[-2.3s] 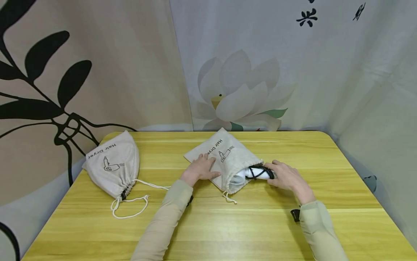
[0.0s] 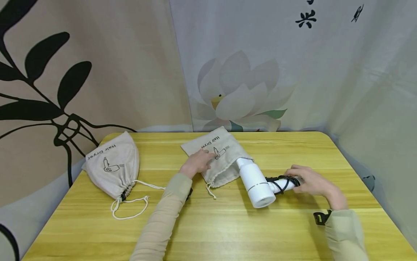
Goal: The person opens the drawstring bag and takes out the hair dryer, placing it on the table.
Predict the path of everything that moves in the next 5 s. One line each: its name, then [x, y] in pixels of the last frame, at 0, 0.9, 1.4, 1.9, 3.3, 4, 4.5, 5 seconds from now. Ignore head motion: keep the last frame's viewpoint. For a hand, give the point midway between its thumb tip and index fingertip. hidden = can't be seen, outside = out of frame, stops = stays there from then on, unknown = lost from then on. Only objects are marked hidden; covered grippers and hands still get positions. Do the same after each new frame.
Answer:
beige drawstring bag: [218, 155] [217, 157] [221, 159] [224, 161] [224, 161] [225, 161] [227, 161] [235, 161]
white hair dryer with black cord: [266, 186] [273, 165] [292, 150] [301, 150] [299, 153] stops
left hand: [211, 161] [213, 166] [216, 170] [220, 173] [214, 166] [179, 149] [128, 158] [117, 161]
right hand: [284, 184] [291, 174] [300, 165] [305, 168] [232, 168] [232, 175] [234, 175] [241, 175]

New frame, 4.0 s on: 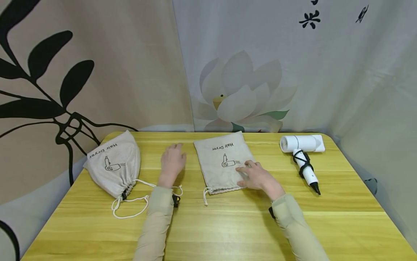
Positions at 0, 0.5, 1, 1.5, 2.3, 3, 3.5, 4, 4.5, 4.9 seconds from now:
beige drawstring bag: [226, 162] [228, 162] [236, 162] [242, 162] [249, 161] [256, 161] stops
beige drawstring bag: [115, 165] [115, 165] [114, 164] [115, 164] [128, 160] [148, 153] [165, 151] [176, 151] [182, 151] [190, 152]
left hand: [180, 149] [129, 157] [118, 160] [117, 162] [131, 159] [150, 156] [165, 154] [173, 153] [179, 153] [187, 153]
right hand: [233, 176] [235, 176] [242, 176] [248, 175] [254, 175] [259, 176] stops

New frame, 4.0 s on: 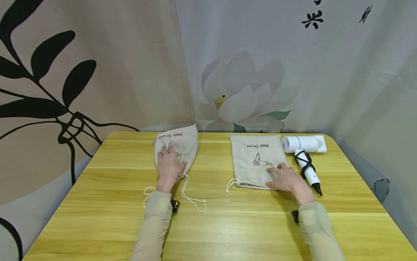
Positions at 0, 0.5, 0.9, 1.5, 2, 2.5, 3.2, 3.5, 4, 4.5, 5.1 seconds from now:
beige drawstring bag: [177, 151] [184, 151] [192, 152] [204, 151] [205, 151] [204, 151] [204, 151] [204, 151] [204, 150] stops
left hand: [174, 153] [180, 153] [188, 153] [198, 153] [198, 157] [199, 171] [199, 176] [200, 176] [199, 175] [198, 170] [198, 165]
right hand: [262, 176] [262, 176] [262, 177] [262, 177] [249, 169] [213, 167] [207, 173] [207, 172] [208, 170] [209, 166] [211, 161]

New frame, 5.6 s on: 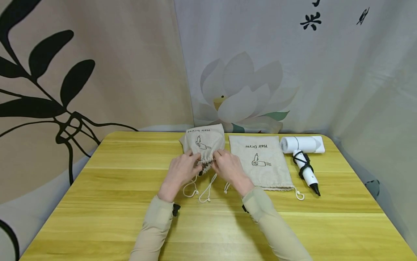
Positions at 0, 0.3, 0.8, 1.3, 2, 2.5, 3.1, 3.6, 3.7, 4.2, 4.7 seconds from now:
left hand: [196, 163] [195, 164] [194, 165] [193, 166] [191, 166] [190, 165] [189, 164] [189, 164] [189, 164] [187, 163] [185, 163]
right hand: [211, 160] [212, 160] [214, 161] [216, 160] [218, 159] [221, 158] [225, 157] [227, 156] [227, 156] [230, 156] [232, 157]

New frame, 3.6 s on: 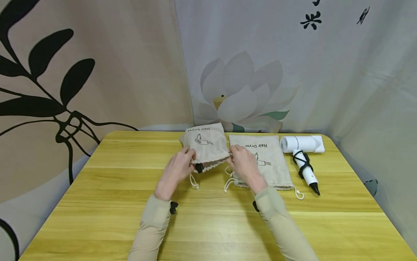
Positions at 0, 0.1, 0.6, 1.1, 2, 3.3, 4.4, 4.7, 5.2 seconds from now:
left hand: [188, 163] [188, 163] [187, 162] [185, 162] [183, 162] [189, 161] [194, 167] stops
right hand: [227, 155] [227, 156] [230, 155] [232, 156] [231, 159] [203, 152] [198, 155] [198, 157] [202, 159]

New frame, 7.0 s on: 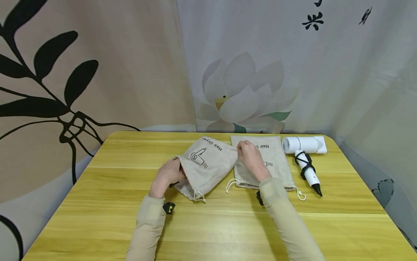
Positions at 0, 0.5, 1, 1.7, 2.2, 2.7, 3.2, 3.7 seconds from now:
left hand: [179, 172] [180, 171] [180, 170] [177, 171] [179, 166] [182, 164] [181, 165] [176, 169]
right hand: [234, 150] [239, 149] [242, 149] [240, 151] [229, 162] stops

